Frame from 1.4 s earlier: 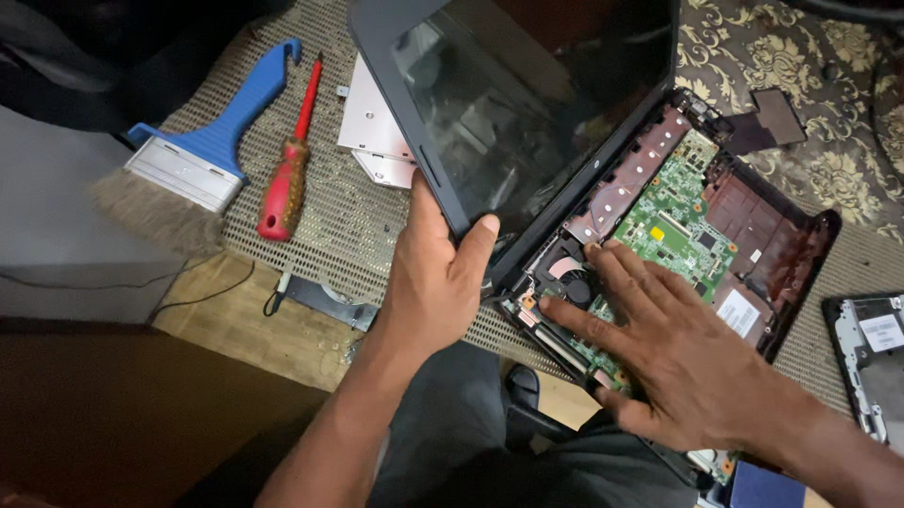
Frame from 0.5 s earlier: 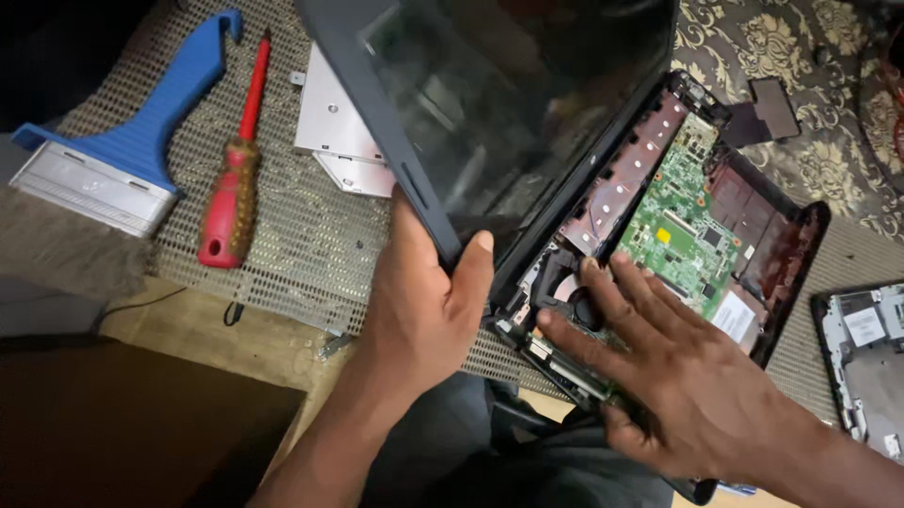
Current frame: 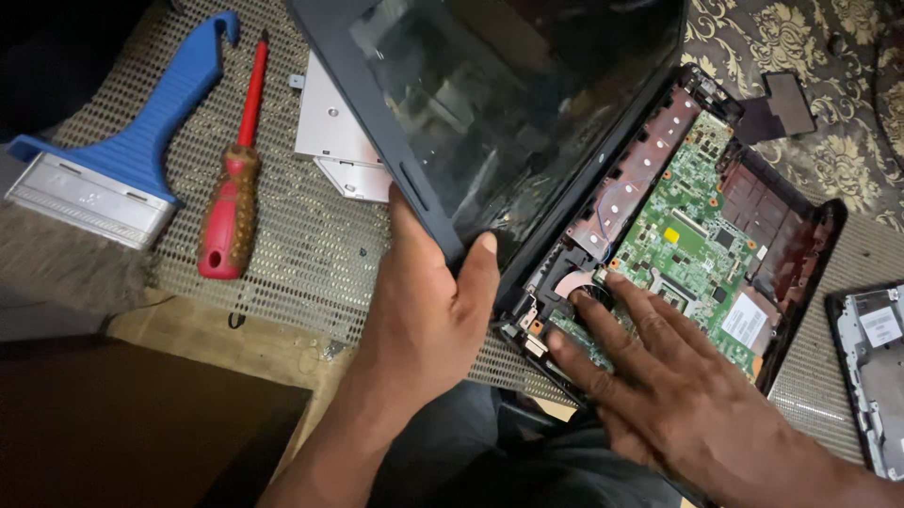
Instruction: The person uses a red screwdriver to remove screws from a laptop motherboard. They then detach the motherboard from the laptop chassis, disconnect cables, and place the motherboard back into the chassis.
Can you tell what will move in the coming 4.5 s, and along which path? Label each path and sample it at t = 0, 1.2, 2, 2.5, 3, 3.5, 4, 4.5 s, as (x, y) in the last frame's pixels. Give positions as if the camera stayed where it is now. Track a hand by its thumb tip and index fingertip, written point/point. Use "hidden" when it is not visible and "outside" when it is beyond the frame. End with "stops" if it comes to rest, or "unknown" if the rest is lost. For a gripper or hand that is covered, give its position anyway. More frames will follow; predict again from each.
open laptop with dark screen and reddish chassis: (599, 158) (646, 170) (608, 176) (604, 180) (618, 176) (612, 182) (599, 190) (591, 195)
green laptop motherboard with fan: (664, 289) (723, 322) (684, 321) (686, 323) (693, 321) (691, 326) (686, 332) (681, 334)
left hand: (486, 244)/(431, 164) (487, 275)/(436, 191) (488, 280)/(455, 217) (471, 264)/(432, 194) (472, 254)/(442, 189) (474, 255)/(438, 193) (473, 259)/(435, 188) (473, 265)/(442, 203)
right hand: (596, 428)/(555, 351) (804, 427)/(826, 381) (760, 405)/(774, 356) (770, 414)/(775, 358) (767, 418)/(785, 360) (776, 433)/(794, 369) (771, 435)/(791, 367) (776, 435)/(801, 367)

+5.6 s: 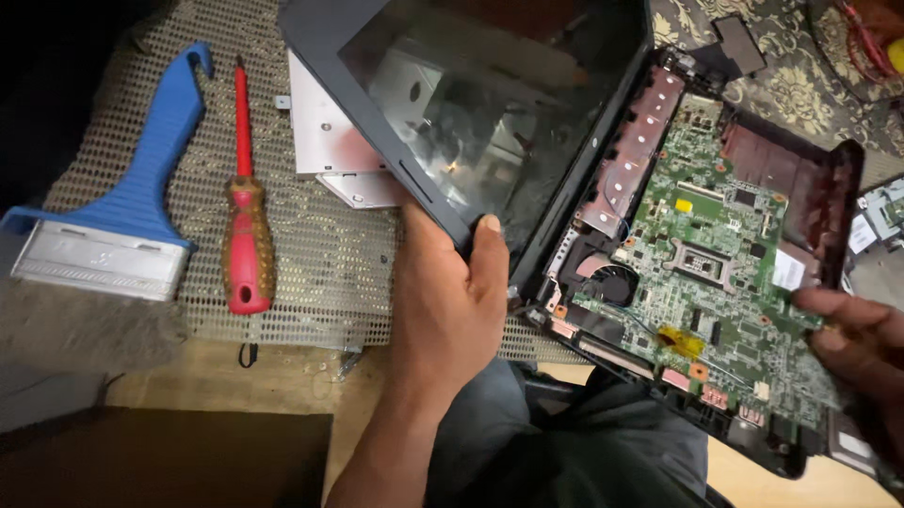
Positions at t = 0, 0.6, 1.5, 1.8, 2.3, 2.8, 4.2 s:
open laptop with dark screen and reddish chassis: (593, 135) (609, 138) (607, 144) (608, 138) (611, 147) (624, 138) (630, 151)
green laptop motherboard with fan: (699, 265) (696, 265) (696, 268) (700, 260) (697, 266) (685, 273) (734, 276)
left hand: (487, 233)/(464, 198) (486, 225)/(441, 169) (487, 226)/(447, 175) (491, 226)/(445, 171) (497, 231)/(456, 171) (508, 232)/(457, 173) (502, 235)/(461, 186)
right hand: (827, 343)/(811, 303) (810, 350)/(802, 312) (808, 353)/(803, 323) (817, 343)/(811, 313) (806, 353)/(800, 323) (787, 354)/(787, 337) (783, 409)/(768, 428)

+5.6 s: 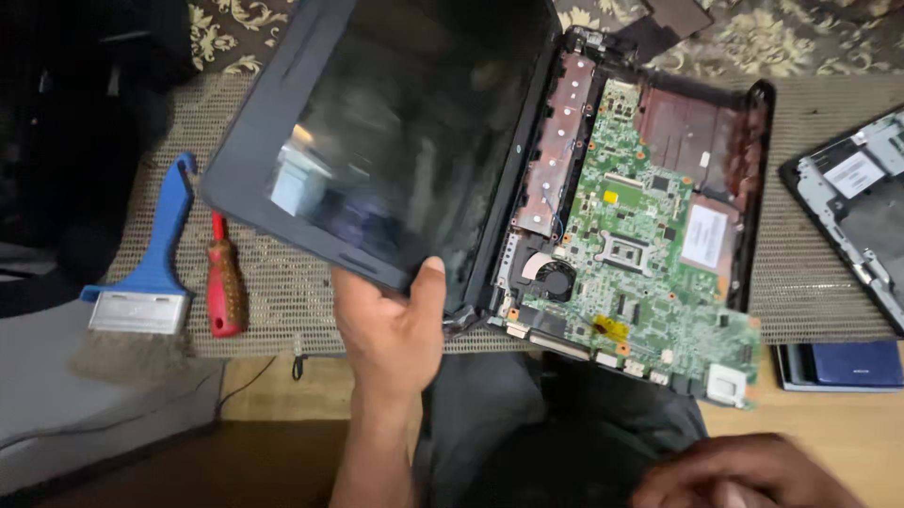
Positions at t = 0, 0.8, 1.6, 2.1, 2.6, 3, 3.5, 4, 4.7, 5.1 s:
open laptop with dark screen and reddish chassis: (517, 148) (493, 159) (489, 167) (477, 180) (462, 175) (452, 175) (473, 171) (462, 177) (470, 177) (486, 172)
green laptop motherboard with fan: (624, 253) (612, 251) (604, 251) (606, 254) (604, 247) (626, 247) (648, 244) (662, 235) (654, 241) (645, 245)
left hand: (431, 271)/(384, 229) (418, 267)/(369, 233) (433, 278)/(397, 248) (440, 277)/(438, 256) (433, 275)/(419, 242) (434, 278)/(434, 312) (431, 276)/(431, 267) (430, 282)/(439, 275) (430, 278)/(430, 257) (433, 271)/(411, 246)
right hand: (705, 460)/(650, 463) (582, 373)/(552, 319) (582, 361)/(550, 335) (585, 364)/(552, 339) (584, 362)/(554, 330) (702, 332)/(709, 266) (723, 322)/(747, 272) (783, 294)/(769, 239) (754, 307)/(749, 259) (734, 307)/(729, 261)

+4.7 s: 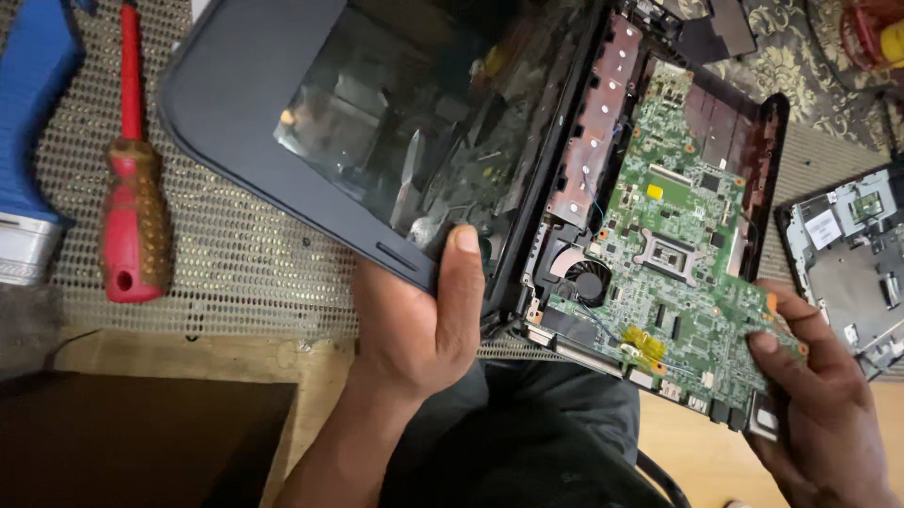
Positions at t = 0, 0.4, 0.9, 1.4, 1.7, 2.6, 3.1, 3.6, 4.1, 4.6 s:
open laptop with dark screen and reddish chassis: (561, 120) (580, 120) (580, 117) (601, 111) (594, 109) (576, 101) (580, 103) (584, 106) (583, 108) (595, 110)
green laptop motherboard with fan: (667, 257) (658, 258) (655, 260) (650, 256) (654, 258) (658, 249) (658, 249) (650, 259) (646, 260) (647, 249)
left hand: (467, 246)/(463, 218) (470, 238)/(441, 197) (457, 222)/(411, 165) (453, 225)/(397, 158) (454, 235)/(395, 162) (457, 236)/(418, 183) (456, 239)/(406, 176) (454, 237)/(415, 179) (456, 236)/(429, 184) (463, 239)/(445, 204)
right hand: (761, 347)/(760, 297) (740, 343)/(740, 294) (745, 356)/(750, 299) (725, 348)/(744, 296) (731, 352)/(771, 286) (566, 253)/(555, 223) (558, 250)/(561, 228) (771, 341)/(771, 300) (726, 314)/(702, 294) (727, 304)/(705, 276)

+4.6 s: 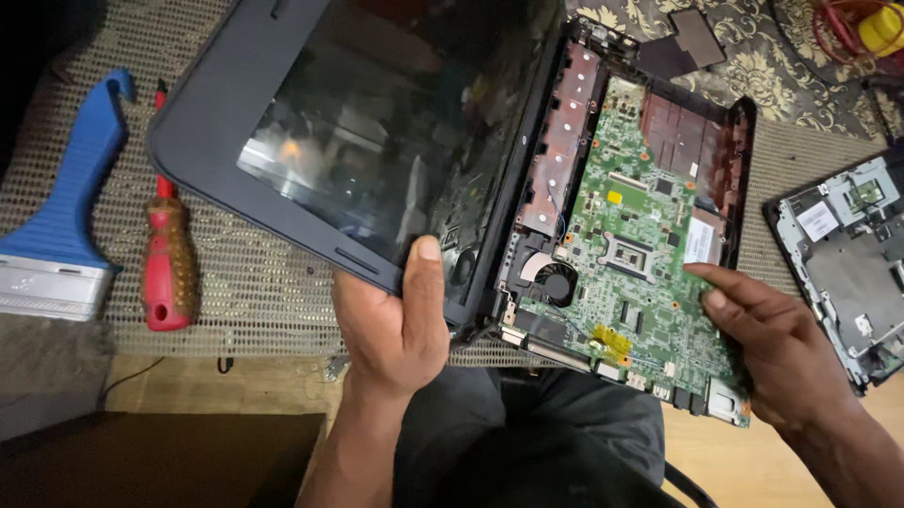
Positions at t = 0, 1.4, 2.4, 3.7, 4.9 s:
green laptop motherboard with fan: (627, 257) (612, 253) (602, 259) (609, 264) (608, 243)
left hand: (424, 257)/(410, 229) (512, 257)/(511, 280) (422, 224)/(420, 209) (434, 214)/(422, 177) (551, 370)/(556, 365)
right hand: (708, 303)/(686, 278) (688, 306)/(681, 275) (674, 306)/(668, 277) (676, 325)/(675, 258) (680, 301)/(689, 257)

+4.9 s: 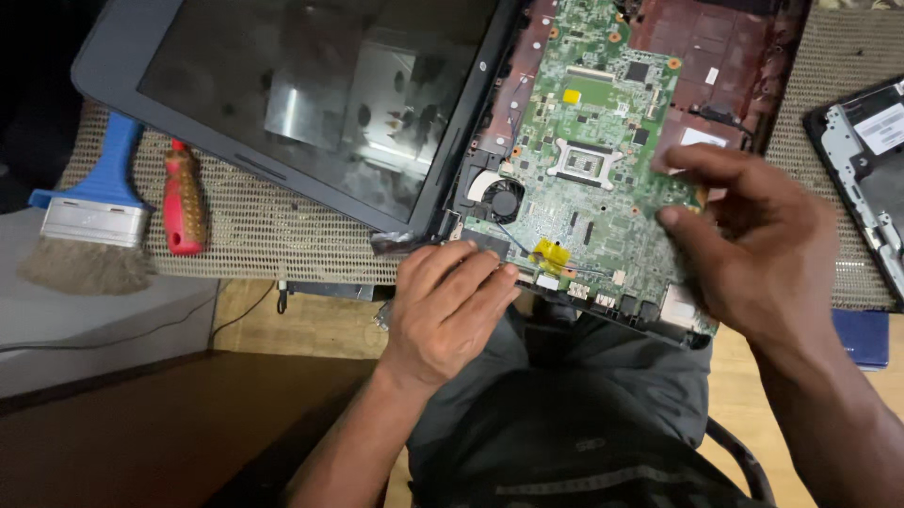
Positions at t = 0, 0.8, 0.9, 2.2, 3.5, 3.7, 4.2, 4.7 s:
open laptop with dark screen and reddish chassis: (482, 68) (508, 70) (517, 77) (533, 64) stops
green laptop motherboard with fan: (583, 164) (595, 183) (600, 198) (606, 179) (597, 214) (590, 208) stops
left hand: (516, 291)/(512, 284) (506, 295)/(507, 291) (504, 294)/(503, 296) (480, 288)/(488, 277) (491, 177)/(488, 203) (485, 172)/(482, 194) (567, 217)/(520, 151) (621, 159)/(603, 93)
right hand: (664, 220)/(674, 170) (615, 268)/(653, 197) (610, 287)/(702, 138) (513, 197)/(495, 174) (660, 231)/(681, 208) (644, 226)/(654, 220) (625, 209)/(611, 205) (622, 221)/(632, 198)

